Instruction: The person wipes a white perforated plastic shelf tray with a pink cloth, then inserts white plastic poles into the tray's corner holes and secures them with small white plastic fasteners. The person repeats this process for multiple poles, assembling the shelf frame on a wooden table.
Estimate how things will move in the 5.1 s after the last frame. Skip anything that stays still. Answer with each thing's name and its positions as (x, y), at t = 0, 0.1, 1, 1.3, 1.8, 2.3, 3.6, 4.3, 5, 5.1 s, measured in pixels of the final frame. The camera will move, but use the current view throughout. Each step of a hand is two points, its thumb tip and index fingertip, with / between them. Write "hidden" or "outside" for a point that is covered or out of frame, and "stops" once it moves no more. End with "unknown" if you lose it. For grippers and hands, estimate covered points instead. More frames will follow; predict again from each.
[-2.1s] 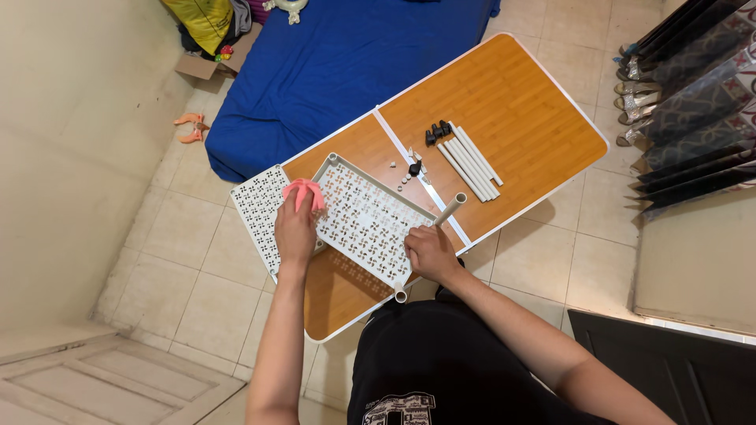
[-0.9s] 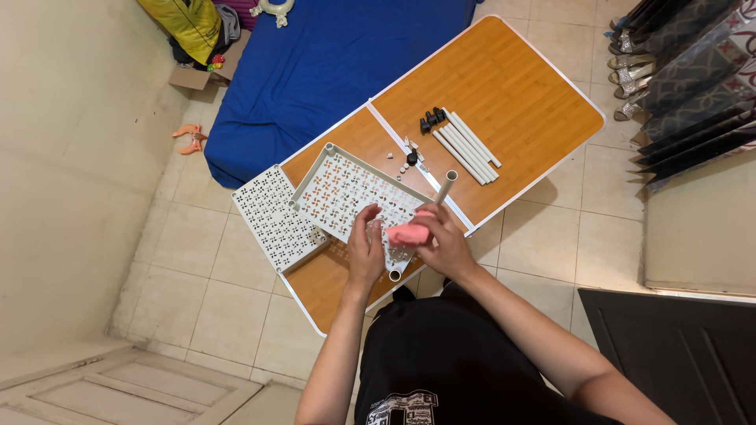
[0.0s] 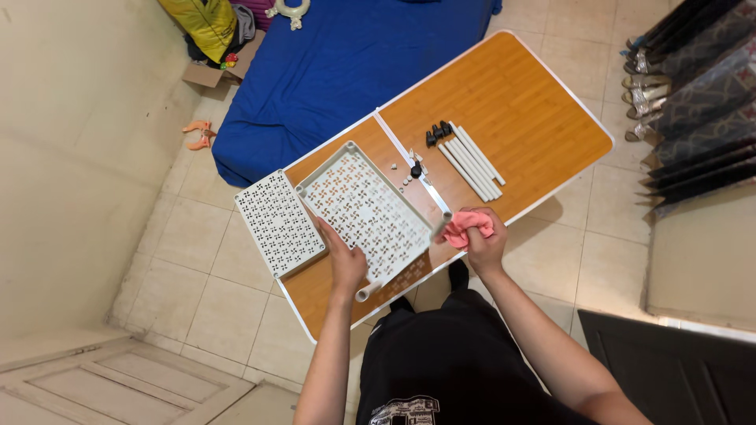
pink cloth: (468, 228) (468, 222) (354, 162) (338, 210) (376, 234) (451, 181) (435, 227) stops
white perforated shelf frame with poles: (366, 215) (370, 212) (385, 224) (386, 222) (380, 214) (374, 213) stops
white plastic pole: (462, 174) (462, 174) (462, 174) (462, 174) (462, 174) (462, 174) (462, 174) (463, 160) (496, 121) (475, 113)
left hand: (353, 248)/(319, 219) (352, 246)/(320, 213) (359, 245)/(337, 210) (333, 235)/(324, 220) (335, 225)/(333, 210) (330, 210)/(332, 186) (461, 214)/(457, 209) (468, 200)/(461, 189) (522, 165)/(510, 124) (477, 166)/(466, 133)
right hand: (465, 223)/(463, 219) (466, 221)/(464, 218) (369, 169)/(355, 152) (347, 222)/(338, 213) (385, 233)/(379, 234) (458, 193)/(457, 179) (473, 202)/(472, 183) (480, 194)/(475, 189) (515, 116)/(518, 97) (505, 113)/(510, 93)

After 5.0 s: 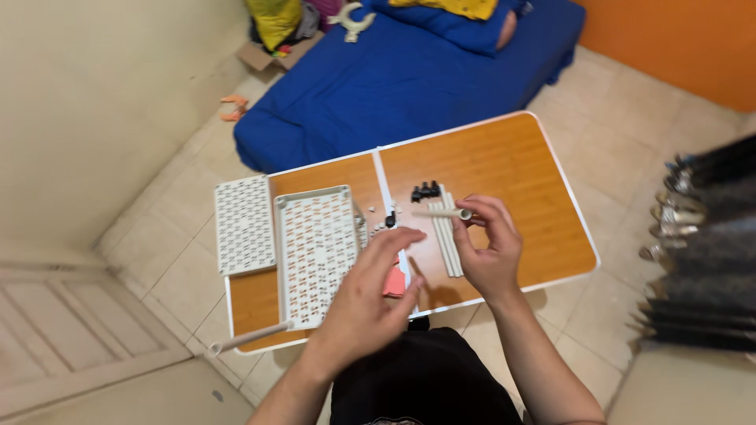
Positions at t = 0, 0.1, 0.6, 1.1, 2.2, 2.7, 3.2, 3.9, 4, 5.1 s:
white perforated shelf frame with poles: (319, 255) (319, 255) (328, 252) (316, 248) (308, 243) (323, 255) (294, 259) (279, 267) stops
white plastic pole: (441, 214) (415, 202) (355, 203) (363, 215) (380, 202) (377, 209) (338, 247) (334, 254) (342, 254) (353, 254)
left hand: (419, 280)/(420, 236) (377, 264)/(376, 229) (358, 268)/(337, 229) (320, 286)/(340, 245) (352, 284)/(322, 238) (361, 262)/(365, 248) (323, 287)/(339, 278) (362, 292)/(357, 285) (353, 274)/(339, 255) (372, 264)/(371, 256)
right hand: (455, 218)/(461, 202) (440, 214)/(447, 198) (377, 206)/(380, 194) (381, 214)/(386, 204) (388, 203)/(390, 190) (377, 214)/(375, 199) (336, 255)/(339, 240) (337, 254)/(336, 252) (342, 248)/(344, 254) (344, 242)/(356, 261)

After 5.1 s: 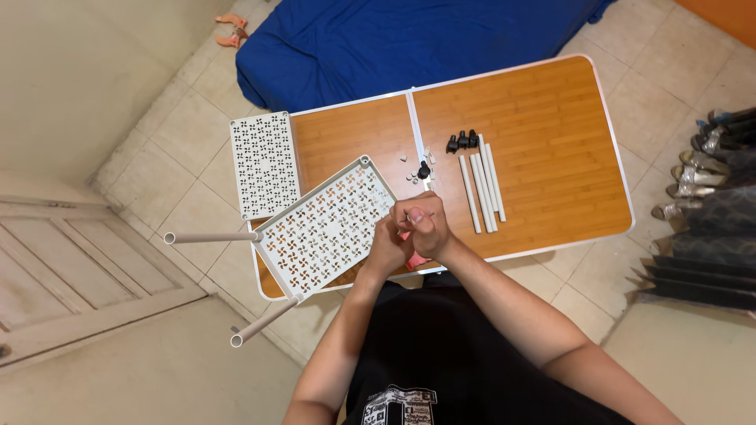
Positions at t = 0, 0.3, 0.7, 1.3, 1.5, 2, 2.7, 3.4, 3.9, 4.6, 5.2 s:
white plastic pole: (410, 220) (401, 215) (405, 220) (398, 222) (389, 223) (404, 222) (392, 233) (397, 230) (405, 226) stops
left hand: (417, 228)/(417, 220) (416, 212)/(419, 207) (419, 222)/(422, 218) (422, 224)/(421, 216) (407, 236)/(405, 204) (406, 237)/(408, 197) (401, 239)/(409, 204) (401, 243)/(406, 200) (408, 239)/(412, 199) (414, 233)/(414, 194) (408, 233)/(416, 204)
right hand: (411, 209)/(413, 228) (402, 210)/(411, 223) (407, 211)/(409, 227) (397, 223)/(413, 228) (394, 217)/(414, 228) (418, 200)/(415, 228) (398, 219)/(406, 243) (402, 228)/(414, 238) (414, 212)/(420, 231) (413, 205)/(411, 225) (418, 207)/(425, 224)

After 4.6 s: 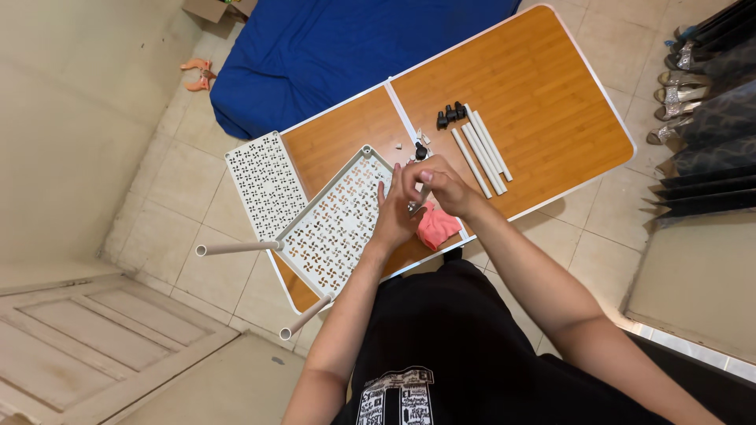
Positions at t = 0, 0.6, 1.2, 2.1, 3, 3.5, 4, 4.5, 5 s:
pink cloth: (437, 227) (437, 227) (437, 227) (429, 220) (428, 193) (423, 191) (435, 179) (423, 198) (424, 199)
left hand: (427, 210)/(417, 172) (422, 212)/(422, 182) (424, 211)/(414, 169) (426, 201)/(389, 163) (419, 210)/(391, 171) (416, 207)/(391, 172) (421, 212)/(390, 175) (414, 210)/(389, 178) (405, 205)/(389, 176)
right hand: (424, 173)/(425, 196) (428, 176)/(437, 194) (428, 173)/(427, 194) (443, 241)/(427, 226) (421, 213)/(424, 176) (398, 193)/(412, 186) (393, 178)/(414, 171) (398, 205)/(410, 197) (400, 205)/(410, 198)

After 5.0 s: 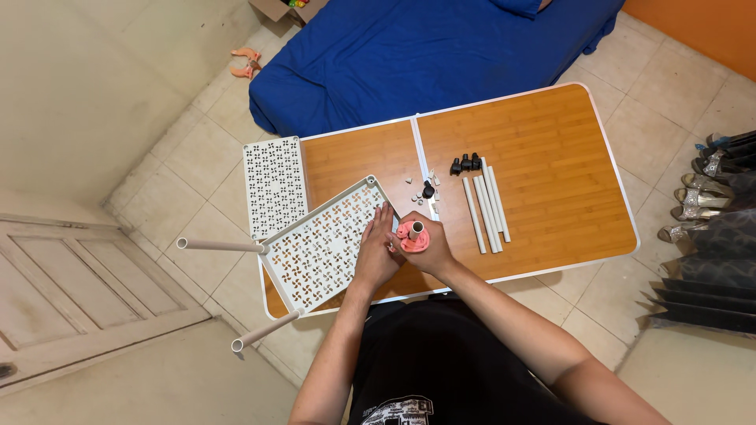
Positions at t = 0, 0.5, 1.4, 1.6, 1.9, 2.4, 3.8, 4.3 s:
pink cloth: (412, 237) (440, 216) (414, 232) (415, 231) (419, 224) (441, 211) (416, 235) (429, 223)
left hand: (395, 237)/(387, 207) (415, 244)/(393, 202) (401, 241)/(393, 203) (405, 246)/(393, 204) (410, 250)/(400, 208) (415, 250)/(395, 204) stops
right hand: (388, 237)/(399, 233) (405, 207)/(413, 204) (395, 233)/(406, 226) (394, 232)/(404, 226) (393, 221)/(403, 222) (407, 213)/(421, 198) (397, 241)/(404, 224) (395, 225)/(401, 217)

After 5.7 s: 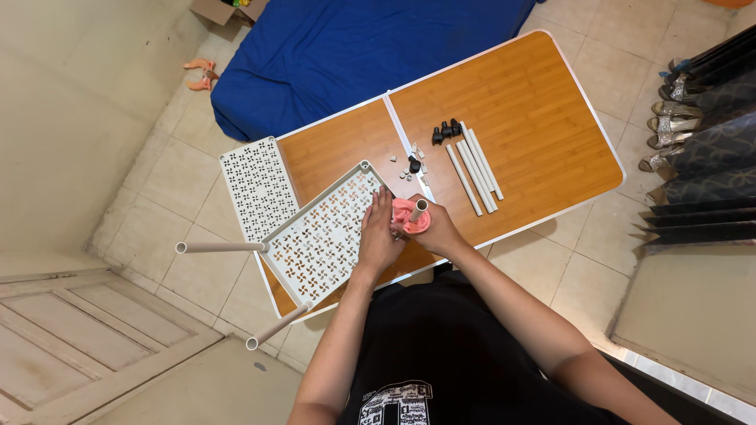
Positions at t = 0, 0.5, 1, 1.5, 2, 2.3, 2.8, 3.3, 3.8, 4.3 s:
pink cloth: (410, 216) (423, 209) (448, 204) (432, 201) stops
white plastic pole: (464, 179) (464, 179) (464, 179) (464, 179) (464, 179) (464, 179) (466, 170) (470, 174) (445, 197) (392, 231)
left hand: (406, 235)/(386, 192) (403, 238)/(384, 197) (468, 250)/(442, 240) (480, 213)/(476, 209) (470, 216)/(468, 216) (466, 213)/(457, 213) (467, 202)/(454, 177) (481, 171)/(488, 153) (479, 183)/(479, 166) (400, 237)/(399, 227)
right hand: (393, 229)/(398, 214) (414, 228)/(408, 209) (437, 220)/(446, 202) (471, 212)/(472, 197) (480, 220)/(473, 203) (479, 217)/(471, 203) (484, 185)/(480, 179) (493, 173)/(491, 156) (455, 198)/(447, 161) (410, 242)/(403, 226)

